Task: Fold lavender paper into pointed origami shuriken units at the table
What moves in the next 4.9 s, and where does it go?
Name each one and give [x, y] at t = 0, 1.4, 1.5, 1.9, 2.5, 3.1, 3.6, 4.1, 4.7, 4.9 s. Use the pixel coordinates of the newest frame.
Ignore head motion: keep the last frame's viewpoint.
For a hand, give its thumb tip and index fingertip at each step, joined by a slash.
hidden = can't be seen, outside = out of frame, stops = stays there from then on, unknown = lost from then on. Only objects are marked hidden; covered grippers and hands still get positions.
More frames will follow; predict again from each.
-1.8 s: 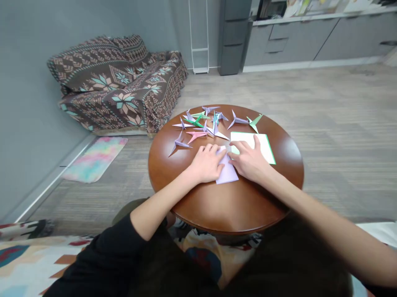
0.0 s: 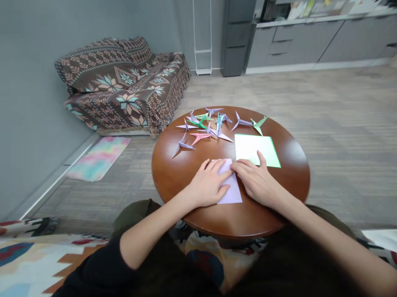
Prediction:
lavender paper sheet: [227, 181] [223, 180] [223, 179] [223, 180] [209, 167] [214, 173] [217, 183] [203, 185] [218, 185] [225, 180]
left hand: [228, 186]/[233, 169] [226, 173]/[225, 164] [227, 175]/[221, 161] [227, 180]/[224, 166] [212, 168]/[216, 155] [216, 164]/[215, 179] [214, 161]/[214, 168] [212, 157]/[227, 182] [222, 173]/[228, 180] [227, 182]/[224, 193]
right hand: [244, 174]/[231, 172] [232, 154]/[228, 156] [229, 154]/[227, 153] [244, 146]/[242, 149] [222, 166]/[220, 165] [224, 163]/[230, 173] [224, 168]/[232, 179] [221, 169]/[223, 177] [227, 162]/[231, 169] [231, 159]/[232, 165]

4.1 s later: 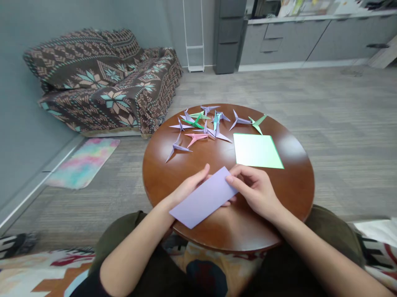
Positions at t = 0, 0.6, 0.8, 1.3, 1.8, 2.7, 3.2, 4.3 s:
lavender paper sheet: [205, 197] [222, 196] [230, 189] [235, 208] [205, 166] [224, 168] [225, 171] [224, 165]
left hand: [215, 164]/[232, 192] [226, 182]/[233, 189] [233, 192]/[229, 204] [225, 182]/[220, 187] [186, 154]/[183, 160] [231, 195]/[225, 159] [225, 187]/[237, 170] [209, 167]/[206, 177]
right hand: [226, 177]/[228, 186] [233, 169]/[236, 176] [236, 165]/[237, 171] [225, 185]/[225, 191] [249, 174]/[248, 178] [221, 176]/[231, 188] [218, 178]/[224, 183] [230, 165]/[230, 164]

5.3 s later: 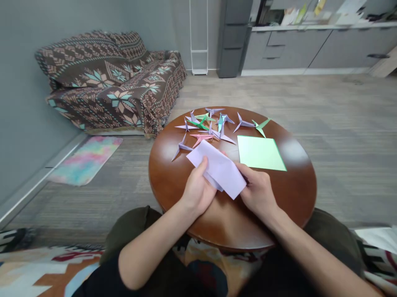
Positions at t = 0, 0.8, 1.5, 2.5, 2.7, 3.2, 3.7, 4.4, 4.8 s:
lavender paper sheet: [216, 169] [210, 169] [228, 185] [228, 178] [228, 180] [227, 183] [230, 191] stops
left hand: [206, 156]/[218, 152] [207, 154]/[216, 153] [221, 165]/[222, 160] [222, 166]/[217, 180] [223, 167]/[218, 181] [218, 163]/[219, 168] [224, 170]/[222, 175] stops
right hand: [235, 178]/[224, 167] [224, 183]/[220, 166] [228, 176]/[226, 183] [234, 170]/[235, 180] [232, 172]/[236, 181] [232, 175]/[235, 184] [232, 175]/[232, 183] [231, 175]/[232, 182] [231, 175]/[236, 184]

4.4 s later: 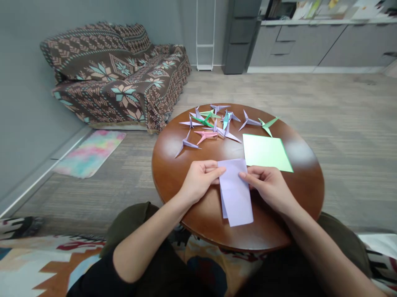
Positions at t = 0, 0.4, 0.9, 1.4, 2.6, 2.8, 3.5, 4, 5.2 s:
lavender paper sheet: [236, 191] [235, 192] [234, 186] [234, 179] stops
left hand: [231, 169]/[229, 172] [230, 168]/[227, 173] [216, 167]/[215, 157] [230, 186]/[229, 169] [232, 190]/[229, 167] [232, 189]/[229, 167] [231, 189]/[228, 166] [230, 189]/[228, 166] [230, 187]/[232, 170]
right hand: [237, 174]/[237, 181] [237, 174]/[241, 184] [233, 181]/[237, 173] [237, 178]/[244, 163] [241, 183]/[248, 173] [241, 183]/[248, 173] [240, 183]/[233, 172] [239, 190]/[231, 173] [238, 188]/[230, 170]

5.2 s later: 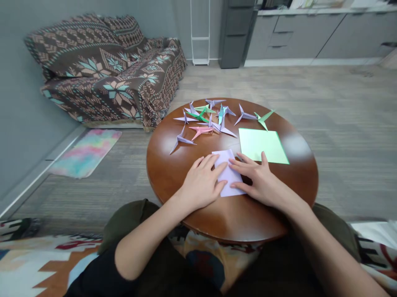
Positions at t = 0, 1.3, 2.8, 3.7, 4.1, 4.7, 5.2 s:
lavender paper sheet: [228, 172] [229, 172] [229, 173] [230, 174] [229, 174] [228, 174] [235, 180]
left hand: [225, 181]/[227, 165] [228, 192]/[229, 165] [228, 193]/[228, 166] [228, 192]/[228, 166] [228, 193]/[228, 165] [228, 192]/[224, 163] [228, 170]/[231, 164]
right hand: [233, 182]/[224, 165] [240, 178]/[237, 169] [238, 157]/[234, 159] [255, 190]/[247, 186] [235, 166]/[230, 162] [246, 160]/[245, 157] [239, 168]/[236, 171]

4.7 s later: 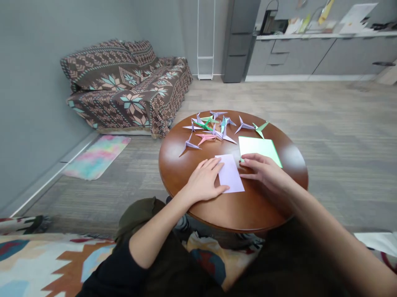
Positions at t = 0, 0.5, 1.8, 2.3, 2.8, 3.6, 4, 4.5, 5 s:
lavender paper sheet: [230, 173] [235, 177] [229, 159] [227, 166] [227, 157] [229, 153] [229, 154] [229, 164] [228, 152]
left hand: [229, 189]/[226, 164] [229, 168]/[231, 164] [226, 162]/[222, 167] [225, 160]/[227, 164] [224, 158]/[224, 156] [229, 162]/[224, 164] [228, 161]/[223, 166] [226, 171]/[221, 174] [230, 158]/[222, 156]
right hand: [244, 161]/[244, 159] [238, 167]/[235, 170] [239, 155]/[239, 162] [233, 161]/[233, 166] [240, 154]/[242, 158] [233, 167]/[236, 171] [235, 169]/[240, 175] [243, 155]/[239, 156] [233, 160]/[241, 170]

